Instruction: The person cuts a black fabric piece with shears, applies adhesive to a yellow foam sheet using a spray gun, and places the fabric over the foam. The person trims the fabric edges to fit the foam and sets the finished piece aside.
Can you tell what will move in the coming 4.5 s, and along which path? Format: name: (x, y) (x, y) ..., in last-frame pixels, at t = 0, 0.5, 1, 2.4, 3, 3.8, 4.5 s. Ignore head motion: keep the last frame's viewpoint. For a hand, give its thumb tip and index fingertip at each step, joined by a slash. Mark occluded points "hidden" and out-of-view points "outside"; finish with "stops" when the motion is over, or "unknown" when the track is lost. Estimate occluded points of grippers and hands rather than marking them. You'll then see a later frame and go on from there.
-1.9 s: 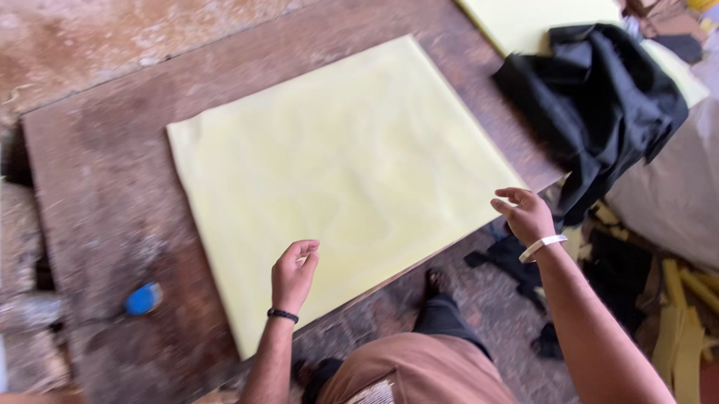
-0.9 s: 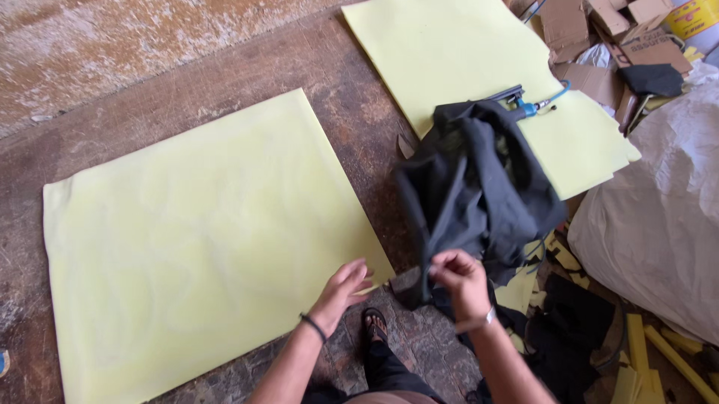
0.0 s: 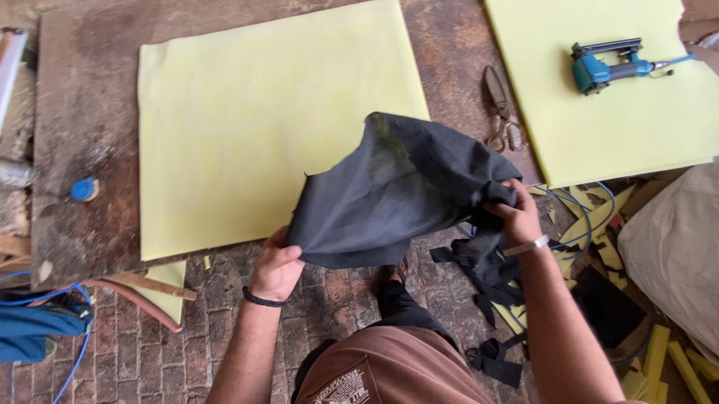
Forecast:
large black fabric sheet: (399, 189) (289, 277) (186, 359) (253, 296) (377, 350) (104, 221) (208, 88)
left hand: (298, 250)/(305, 224) (103, 316)/(98, 307) (120, 332)/(79, 302) (206, 282)/(152, 242) (179, 288)/(183, 272) outside (96, 31)/(88, 36)
right hand: (489, 206)/(498, 191) (516, 186)/(516, 183) (341, 280)/(356, 212) (347, 282)/(342, 283) (507, 375)/(521, 336) (314, 70)/(327, 60) outside

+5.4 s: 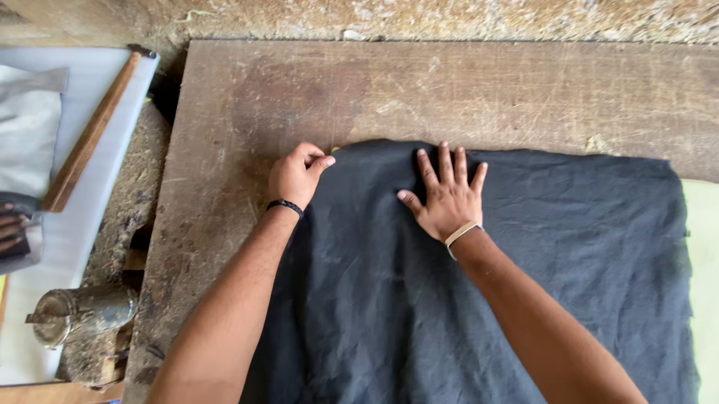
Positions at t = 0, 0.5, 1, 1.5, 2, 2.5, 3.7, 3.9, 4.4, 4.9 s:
large black fabric sheet: (472, 303) (450, 352) (464, 348) outside outside outside (581, 345) (579, 352) (521, 335) (521, 335)
left hand: (330, 160)/(318, 158) (278, 239)/(268, 236) outside outside outside outside outside/(694, 355) outside outside (514, 390)/(491, 344)
right hand: (399, 191)/(422, 148) (371, 241)/(386, 198) (361, 347)/(366, 298) outside/(340, 392) outside outside outside outside outside (640, 219)/(671, 180)

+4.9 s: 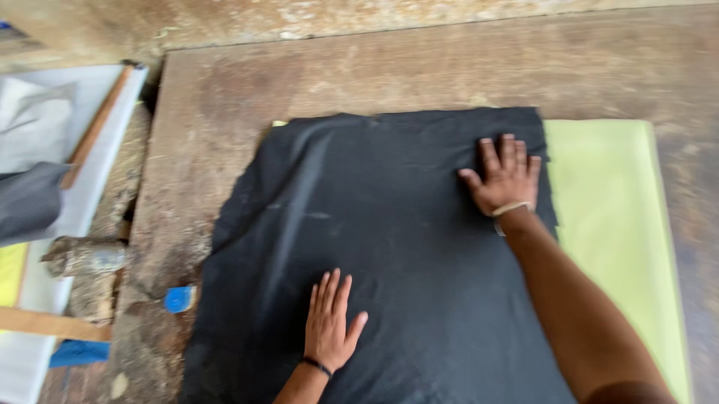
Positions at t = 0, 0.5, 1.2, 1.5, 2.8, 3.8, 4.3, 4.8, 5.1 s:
large black fabric sheet: (388, 269) (404, 249) (361, 247) (347, 257) (362, 348) stops
left hand: (363, 309)/(345, 274) (261, 160)/(253, 150) (237, 189)/(220, 176) (212, 225)/(203, 225) outside outside outside outside outside
right hand: (462, 169)/(488, 137) (416, 167)/(438, 126) (249, 170)/(254, 135) (241, 175)/(247, 140) outside outside outside outside outside

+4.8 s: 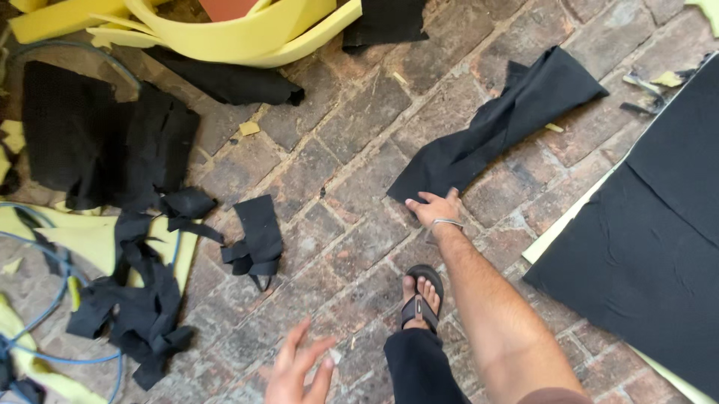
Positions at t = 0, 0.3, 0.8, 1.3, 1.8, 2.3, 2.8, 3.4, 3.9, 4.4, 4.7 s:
narrow black fabric strip: (500, 126) (496, 115) (272, 332) hidden hidden hidden hidden outside outside outside outside
left hand: (330, 358)/(331, 339) (343, 356)/(335, 330) outside/(304, 400) outside unknown
right hand: (409, 200)/(424, 191) (433, 173)/(441, 167) outside unknown

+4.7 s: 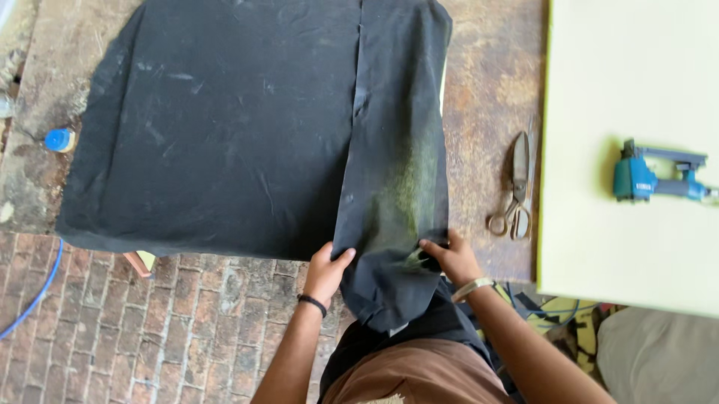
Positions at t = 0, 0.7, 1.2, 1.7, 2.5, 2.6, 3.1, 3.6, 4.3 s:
narrow black fabric strip: (395, 163) (395, 167) (393, 175) (398, 184) (386, 163) (388, 154) (372, 148) (382, 127) (387, 127)
left hand: (352, 252)/(350, 246) (342, 260)/(333, 240) (342, 273)/(331, 260) (341, 281)/(345, 276) (406, 200)/(378, 172) (408, 193)/(379, 165) (421, 117)/(395, 91) (415, 54)/(410, 30) (377, 4)/outside
right hand: (422, 244)/(430, 242) (434, 262)/(435, 247) (431, 277)/(430, 264) (437, 277)/(434, 270) (433, 180)/(450, 163) (434, 142)/(451, 126) (425, 73)/(433, 56) outside outside

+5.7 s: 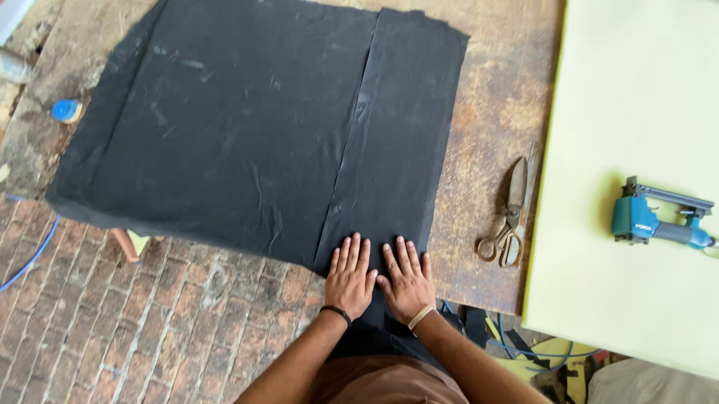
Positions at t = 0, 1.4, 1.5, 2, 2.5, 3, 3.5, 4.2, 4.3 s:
narrow black fabric strip: (395, 146) (395, 146) (395, 146) (395, 146) (395, 146) (395, 146) (392, 176) (393, 161) (389, 161)
large metal shears: (511, 215) (511, 215) (511, 215) (511, 215) (511, 215) (529, 245) (538, 287) (487, 313) (484, 313)
left hand: (374, 269)/(365, 239) (396, 55)/(386, 26) (391, 80)/(381, 51) (377, 245)/(360, 213) (353, 332)/(334, 307) (413, 332)/(395, 313) (426, 326)/(418, 317) (442, 338)/(440, 331) (439, 338)/(437, 331)
right hand: (378, 274)/(387, 243) (399, 55)/(424, 36) (395, 81)/(421, 62) (375, 267)/(388, 236) (453, 317)/(455, 303) (513, 280)/(531, 266) (550, 321)/(558, 323) (513, 324)/(526, 321) (510, 324)/(527, 322)

